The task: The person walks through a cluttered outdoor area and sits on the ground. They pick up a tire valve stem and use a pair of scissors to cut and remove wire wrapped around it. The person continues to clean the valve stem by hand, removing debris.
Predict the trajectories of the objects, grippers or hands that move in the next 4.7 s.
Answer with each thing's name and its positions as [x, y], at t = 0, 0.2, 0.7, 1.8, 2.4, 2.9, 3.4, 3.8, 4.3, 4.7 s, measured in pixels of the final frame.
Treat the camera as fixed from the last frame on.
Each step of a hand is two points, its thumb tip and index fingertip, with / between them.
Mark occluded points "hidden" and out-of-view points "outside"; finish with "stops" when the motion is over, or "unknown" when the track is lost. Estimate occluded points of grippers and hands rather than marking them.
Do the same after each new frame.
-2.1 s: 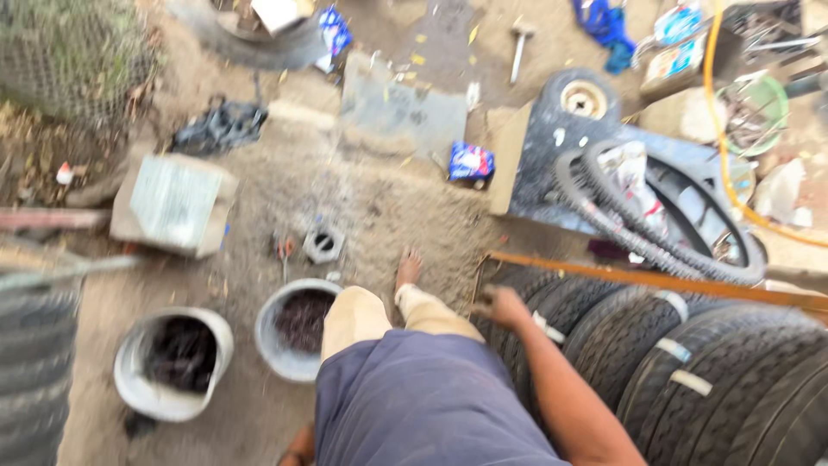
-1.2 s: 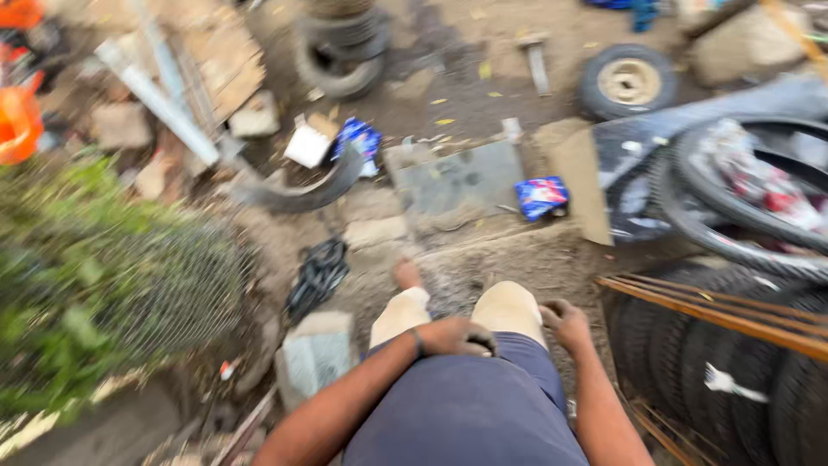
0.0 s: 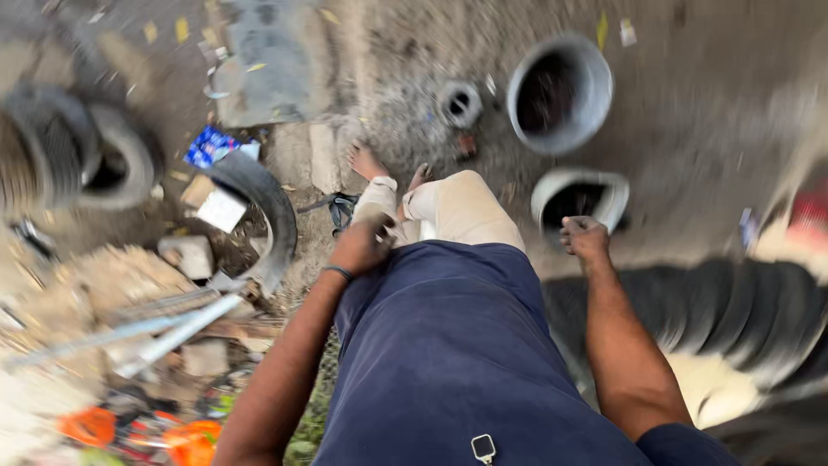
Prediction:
dark metal rotor with splined shaft: [384, 230] [383, 198] [432, 198] hidden [492, 152] [490, 128] [491, 113] [489, 106] [488, 117] [472, 95]
left hand: [396, 236]/[393, 221] [397, 207]/[393, 192] [444, 198]/[439, 188] [466, 169]/[463, 150] [497, 147]/[499, 122] [498, 141]/[500, 112] [488, 104]/[500, 104] [483, 97]/[493, 101] [485, 102]/[496, 114] [471, 83]/[480, 85]
right hand: [552, 202]/[553, 205] [551, 244]/[550, 244] [547, 208]/[551, 201] [412, 141]/[404, 132] [496, 156]/[497, 150] [504, 129]/[504, 127] [510, 96]/[510, 95] [509, 109]/[510, 106] [505, 99]/[506, 99] [501, 119]/[504, 118]

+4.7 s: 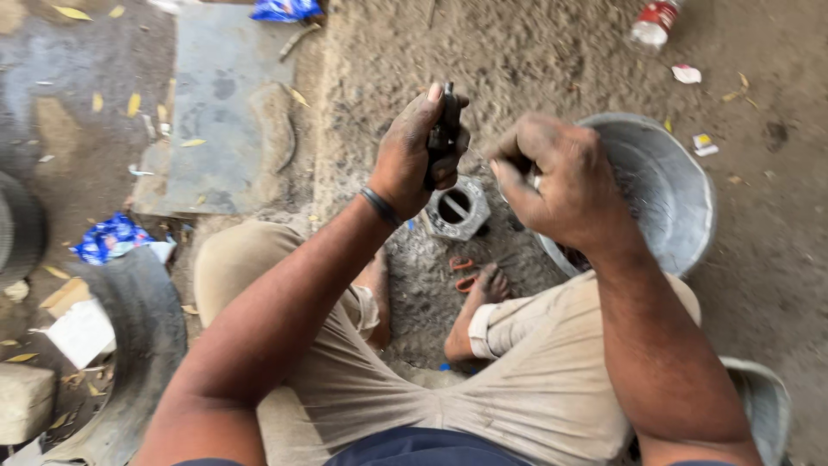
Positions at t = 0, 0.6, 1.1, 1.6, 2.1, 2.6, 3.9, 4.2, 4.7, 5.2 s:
dark metal rotor with splined shaft: [445, 127] [461, 126] [473, 161] [460, 142] [480, 166] [503, 177] [486, 127] [433, 88] [467, 115] [472, 115]
thin copper wire strand: hidden hidden hidden hidden hidden [529, 151] [503, 149] hidden hidden hidden
left hand: [439, 93]/[462, 110] [465, 70]/[494, 90] [474, 118]/[486, 148] [466, 106]/[472, 109] [495, 135]/[506, 140] [514, 197]/[537, 142] [482, 150]/[495, 93] [418, 87]/[439, 50] [474, 145]/[480, 97] [495, 121]/[495, 123]
right hand: [501, 160]/[508, 157] [548, 125]/[562, 119] [578, 135]/[575, 98] [507, 171]/[512, 167] [505, 162]/[508, 167] [573, 134]/[563, 139] [523, 156]/[523, 151] [477, 190]/[480, 180] [500, 156]/[491, 164] [540, 131]/[547, 145]

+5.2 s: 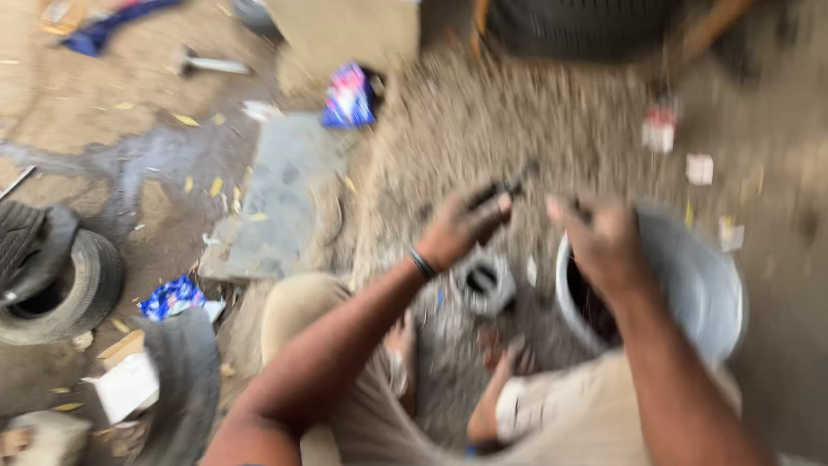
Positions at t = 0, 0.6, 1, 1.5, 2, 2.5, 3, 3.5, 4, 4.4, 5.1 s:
dark metal rotor with splined shaft: [494, 197] [482, 195] [495, 206] [515, 226] [496, 211] [496, 205] [485, 202] [492, 197] [471, 177] [484, 190] [479, 199]
thin copper wire strand: hidden hidden [507, 223] [507, 227] [507, 231] hidden hidden hidden [484, 218] hidden hidden
left hand: [513, 201]/[514, 204] [489, 183]/[505, 188] [491, 199]/[504, 199] [516, 256]/[516, 194] [491, 209]/[504, 193] [485, 189]/[506, 196] [474, 185]/[506, 193] [494, 191]/[503, 189] [487, 182]/[483, 167] [492, 196]/[509, 178] [467, 175]/[500, 183]
right hand: [553, 211]/[560, 223] [525, 237]/[524, 238] [514, 230]/[514, 230] [508, 236]/[515, 223] [519, 240]/[520, 230] [494, 279]/[495, 281] [506, 251]/[508, 238] [502, 261]/[513, 267] [493, 262]/[499, 262] [506, 246]/[495, 237] [485, 256]/[487, 249]

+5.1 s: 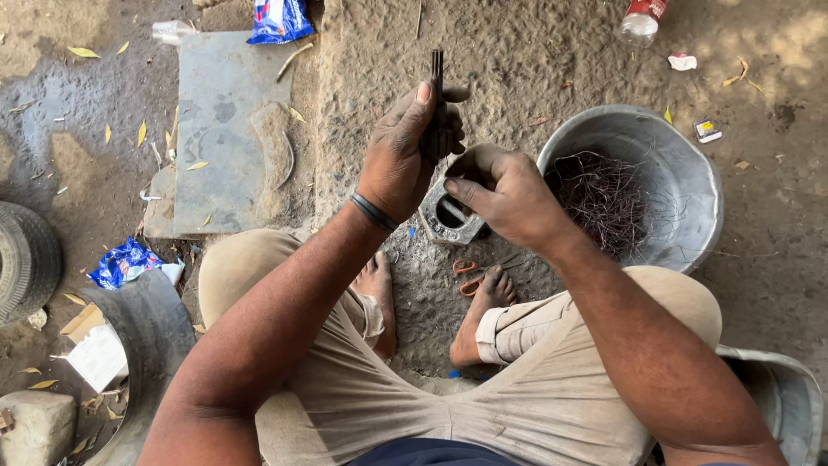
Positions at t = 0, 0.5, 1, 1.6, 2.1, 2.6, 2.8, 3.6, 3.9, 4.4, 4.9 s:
dark metal rotor with splined shaft: [437, 119] [425, 122] [423, 117] [443, 125] [438, 133] [463, 128] [464, 130] [423, 121] [453, 118] [353, 76] [396, 127]
thin copper wire strand: hidden hidden hidden hidden hidden [491, 143] [490, 156] [440, 151] [488, 163] [615, 152] [722, 142]
left hand: [419, 89]/[460, 96] [412, 83]/[443, 86] [413, 75]/[449, 83] [434, 82]/[468, 104] [424, 82]/[460, 106] [468, 108]/[481, 132] [479, 128]/[478, 137] [405, 83]/[438, 89] [471, 109]/[470, 108] [323, 37]/[363, 39] [394, 79]/[401, 88]
right hand: [451, 187]/[452, 179] [444, 179]/[440, 171] [454, 178]/[444, 185] [469, 172]/[464, 171] [453, 186]/[448, 179] [524, 138]/[514, 146] [537, 144]/[523, 142] [453, 202]/[451, 168] [505, 153]/[490, 158] [486, 168]/[490, 170] outside/[824, 99]

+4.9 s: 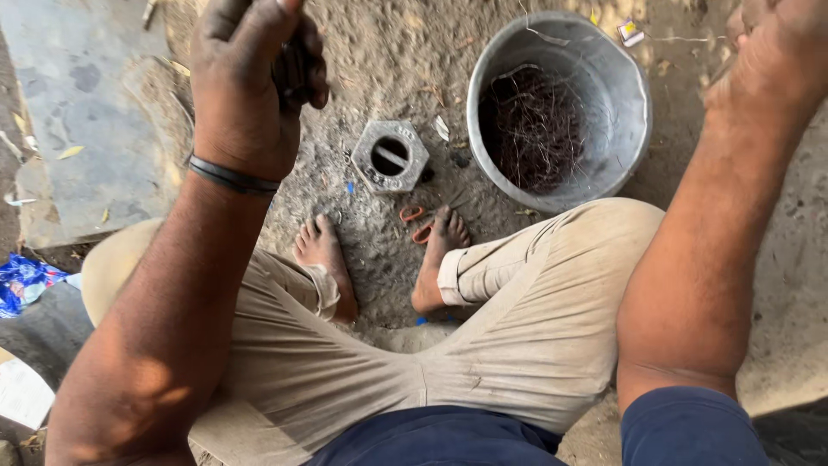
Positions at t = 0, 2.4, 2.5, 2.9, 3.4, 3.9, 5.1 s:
dark metal rotor with splined shaft: [292, 65] hidden hidden [364, 28] [359, 11] [332, 24] [435, 119]
orange-handled scissors: [422, 221] [422, 221] [422, 221] [398, 208] [392, 248] [385, 229] [431, 164]
right hand: outside [421, 217]/[427, 205] [413, 218]/[421, 207] [402, 220]/[410, 214] [388, 220]/[401, 218] [412, 215]/[408, 195] [474, 175]/[490, 142]

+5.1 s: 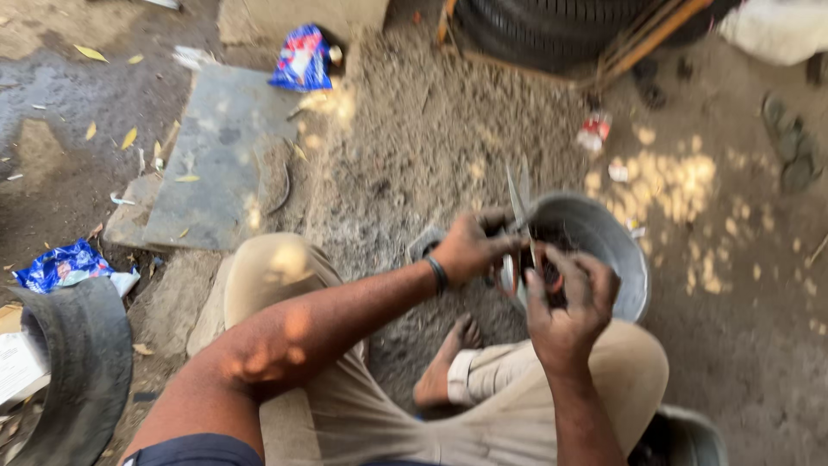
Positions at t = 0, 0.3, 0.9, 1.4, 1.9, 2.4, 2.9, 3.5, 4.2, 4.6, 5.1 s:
dark metal rotor with splined shaft: [502, 230] [504, 231] [508, 249] [528, 304] [528, 303] [522, 289] [520, 287] [518, 235] [509, 216] [513, 220] [514, 230]
orange-handled scissors: [525, 239] [518, 244] [626, 285] [644, 371] [621, 377] [614, 380] [617, 378] [570, 323] [527, 305] [532, 299] [552, 323]
left hand: [526, 243]/[523, 233] [518, 246]/[512, 235] [518, 273]/[515, 251] [535, 329]/[544, 309] [532, 325]/[544, 305] [527, 307]/[538, 287] [529, 311]/[537, 286] [530, 254]/[531, 232] [522, 230]/[517, 210] [523, 235]/[515, 215] [527, 254]/[527, 225]
right hand: [527, 272]/[547, 250] [506, 279]/[535, 243] [607, 298]/[627, 278] [664, 407]/[666, 369] [646, 423]/[654, 388] [620, 414]/[632, 380] [634, 420]/[637, 373] [567, 352]/[583, 338] [508, 326]/[527, 320] [525, 323]/[532, 315] [544, 360]/[560, 336]

